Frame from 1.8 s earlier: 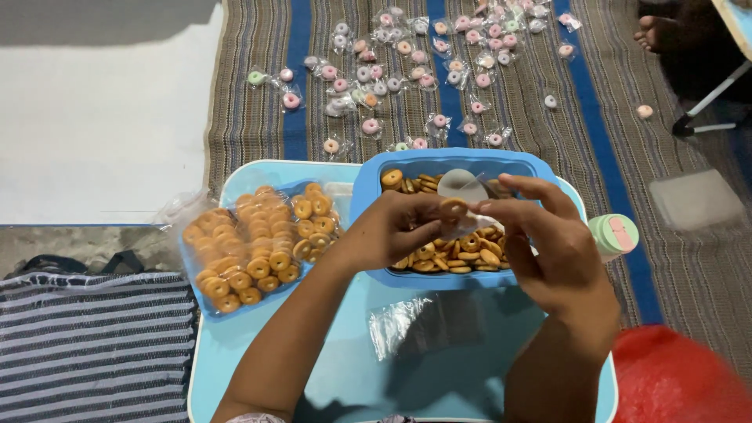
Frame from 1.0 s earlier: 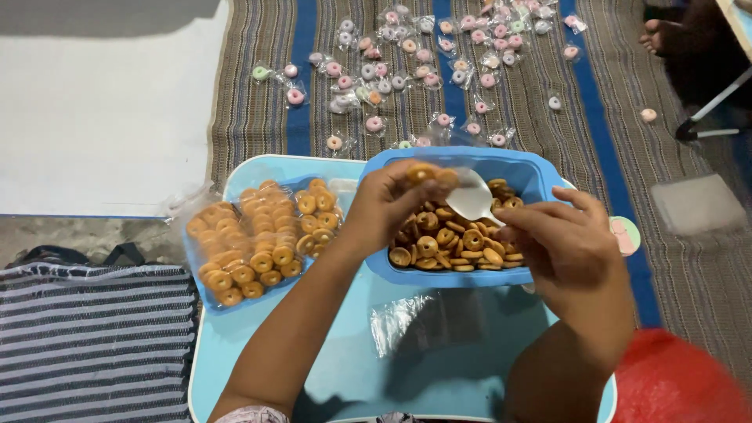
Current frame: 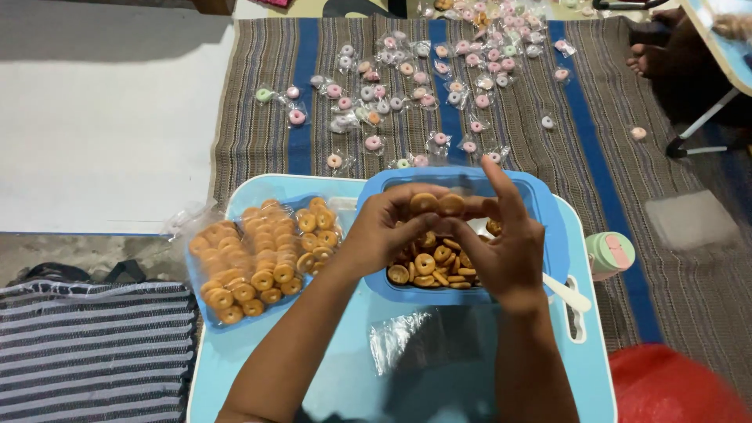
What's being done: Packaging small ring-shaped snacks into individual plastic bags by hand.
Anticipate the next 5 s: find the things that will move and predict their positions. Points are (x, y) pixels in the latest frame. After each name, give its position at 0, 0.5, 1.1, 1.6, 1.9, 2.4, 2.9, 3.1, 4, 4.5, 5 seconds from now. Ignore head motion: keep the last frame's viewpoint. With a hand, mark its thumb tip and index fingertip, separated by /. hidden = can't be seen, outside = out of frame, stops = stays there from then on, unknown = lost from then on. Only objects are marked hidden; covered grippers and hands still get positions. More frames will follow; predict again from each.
clear bag of ring biscuits: (437, 203) (440, 209) (406, 229) (275, 309) (291, 297) (247, 359) (314, 280) (320, 263) stops
clear bag of ring biscuits: (316, 250) (316, 250) (316, 250) (316, 250) (316, 250) (297, 264) (336, 219) (319, 226) (319, 237) stops
left hand: (440, 217)/(448, 192) (435, 205)/(442, 187) (404, 215)/(412, 208) (286, 281)/(294, 273) (298, 284)/(298, 282) (253, 344)/(248, 342) (325, 260)/(319, 251) (322, 247)/(315, 239) (327, 338)/(339, 286) outside (419, 377)/(425, 371)
right hand: (440, 223)/(488, 160) (458, 216)/(491, 159) (501, 222)/(538, 180) (597, 222)/(592, 218) (555, 233)/(559, 231) (296, 252)/(268, 240) (347, 215)/(341, 188) (326, 217)/(328, 192) (370, 379)/(303, 295) (693, 324)/(616, 299) (464, 382)/(456, 348)

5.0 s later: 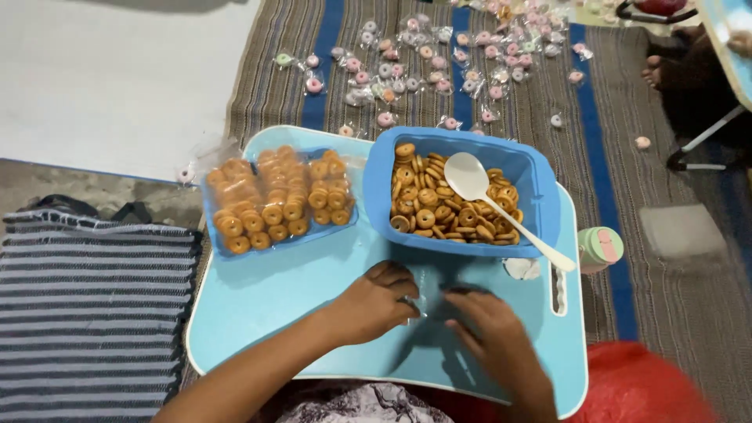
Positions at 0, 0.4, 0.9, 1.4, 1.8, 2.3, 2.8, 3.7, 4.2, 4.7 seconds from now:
small clear plastic bag: hidden hidden hidden hidden hidden (423, 310) (420, 304) (543, 317) (526, 328) (459, 298)
stack of empty clear plastic bags: (428, 296) (427, 298) (422, 291) (421, 293) (416, 293) (403, 281) (396, 274) (391, 264) (384, 258) (397, 245)
left hand: (409, 320)/(416, 314) (407, 310)/(407, 312) (398, 306)/(398, 295) (390, 305)/(422, 285) (404, 320)/(410, 298) (402, 292)/(396, 286) (398, 288)/(408, 272) (398, 284)/(407, 276) (410, 279)/(424, 268) (440, 328)/(445, 265)
right hand: (451, 326)/(447, 294) (419, 330)/(421, 296) (430, 324)/(429, 309) (453, 338)/(454, 324) (450, 326)/(453, 317) (410, 322)/(420, 292) (430, 306)/(426, 300) (574, 323)/(559, 337) (565, 328)/(536, 338) (490, 295)/(483, 278)

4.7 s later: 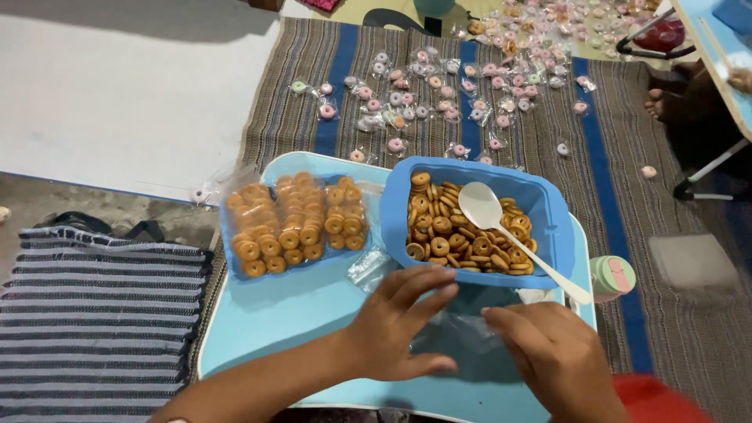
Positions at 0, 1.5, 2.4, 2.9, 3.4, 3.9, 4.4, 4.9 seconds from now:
small clear plastic bag: (470, 331) (508, 192) (494, 227) (482, 204) (486, 218) (450, 168) (436, 152) (442, 160)
left hand: (453, 363)/(457, 298) (503, 234)/(501, 176) (482, 201)/(500, 217) (470, 186)/(478, 199) (477, 206)/(483, 211) (441, 163)/(440, 174) (431, 151)/(431, 166) (434, 158)/(436, 166)
right hand: (501, 329)/(495, 311) (520, 205)/(524, 202) (538, 195)/(560, 171) (497, 196)/(532, 163) (518, 188)/(531, 170) (498, 206)/(489, 200) (418, 216)/(417, 213) (440, 223)/(442, 215)

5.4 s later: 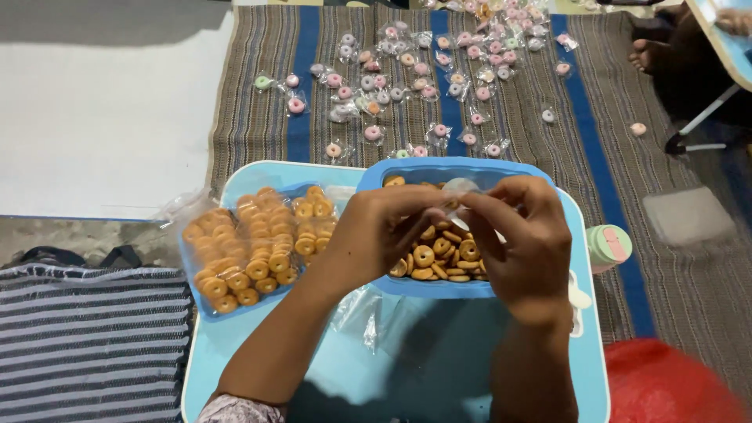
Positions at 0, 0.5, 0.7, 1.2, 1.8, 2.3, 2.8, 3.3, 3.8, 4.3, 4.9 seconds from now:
small clear plastic bag: (452, 214) (441, 199) (441, 186) (408, 141) (431, 152) (451, 173) (437, 218) (449, 208) (385, 176) (422, 187) (456, 230)
golden ring biscuit: (451, 203) (431, 201) (423, 200) (392, 170) (414, 180) hidden hidden hidden (358, 188) (393, 196) hidden
golden ring biscuit: hidden hidden hidden hidden hidden (504, 174) (453, 200) (425, 197) (395, 195) (428, 201) hidden
left hand: (449, 206)/(460, 199) (442, 218)/(447, 170) (418, 198)/(418, 151) (382, 168)/(370, 121) (406, 182)/(401, 136) (431, 200)/(435, 159) (448, 234)/(461, 204) (450, 222)/(458, 189) (393, 184)/(386, 145) (421, 203)/(419, 151) (448, 247)/(466, 213)
right hand: (466, 203)/(467, 197) (453, 209)/(462, 201) (467, 200)/(482, 177) (410, 214)/(409, 221) (408, 205)/(409, 208) (515, 184)/(518, 172) (471, 211)/(462, 199) (453, 244)/(445, 209) (461, 212)/(466, 206) (437, 216)/(427, 212) (491, 229)/(488, 213)

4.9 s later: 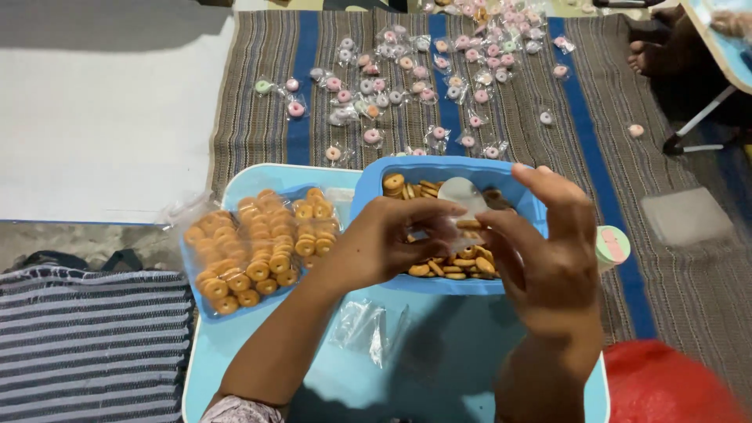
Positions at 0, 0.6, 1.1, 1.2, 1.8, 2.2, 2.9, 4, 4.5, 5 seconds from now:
small clear plastic bag: (455, 231) (446, 229) (395, 173) (396, 175) (411, 190) (444, 224) (418, 191) (446, 221) (456, 231) (457, 230)
golden ring biscuit: hidden hidden (358, 189) (360, 192) (383, 201) hidden hidden hidden hidden hidden
golden ring biscuit: (470, 224) (449, 239) (399, 181) (402, 183) hidden hidden hidden hidden hidden hidden
golden ring biscuit: hidden hidden hidden hidden (450, 234) (456, 212) (429, 190) (447, 218) hidden hidden
left hand: (447, 248)/(464, 214) (430, 234)/(449, 203) (387, 192)/(387, 154) (391, 194)/(387, 154) (408, 208)/(410, 174) (441, 238)/(453, 206) (414, 207)/(418, 170) (451, 234)/(454, 221) (450, 228)/(455, 218) (449, 226)/(454, 222)
right hand: (489, 230)/(485, 214) (483, 242)/(486, 234) (441, 254)/(431, 242) (435, 254)/(429, 245) (451, 229)/(455, 219) (460, 216)/(469, 206) (491, 222)/(495, 228) (490, 231)/(499, 187) (478, 231)/(475, 202) (471, 229)/(466, 208)

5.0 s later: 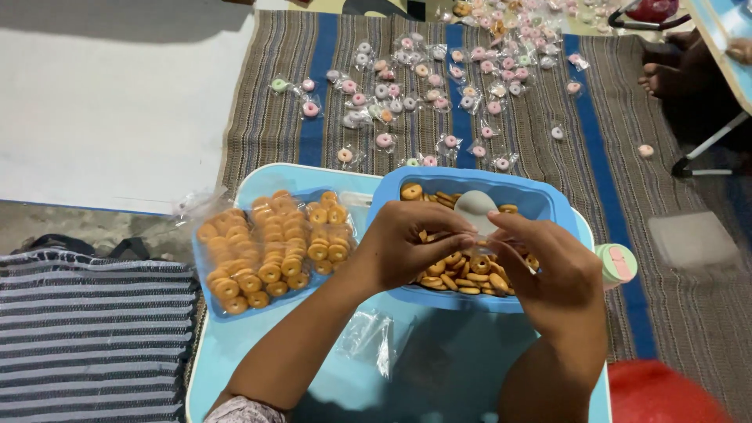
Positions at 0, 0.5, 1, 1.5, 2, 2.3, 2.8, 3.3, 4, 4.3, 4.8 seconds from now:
left hand: (469, 237)/(474, 233) (464, 231)/(469, 224) (463, 235)/(460, 228) (465, 236)/(459, 230) (467, 236)/(459, 235) (461, 237)/(459, 237) (464, 236)/(458, 233) (466, 235)/(459, 233) (462, 232)/(457, 229) (463, 234)/(459, 230) (464, 251)/(466, 237)
right hand: (490, 241)/(488, 220) (501, 241)/(494, 219) (505, 244)/(501, 215) (502, 249)/(499, 218) (504, 254)/(501, 223) (506, 255)/(500, 226) (504, 258)/(499, 226) (505, 257)/(504, 227) (504, 257)/(500, 231) (506, 256)/(500, 233) (502, 261)/(495, 234)

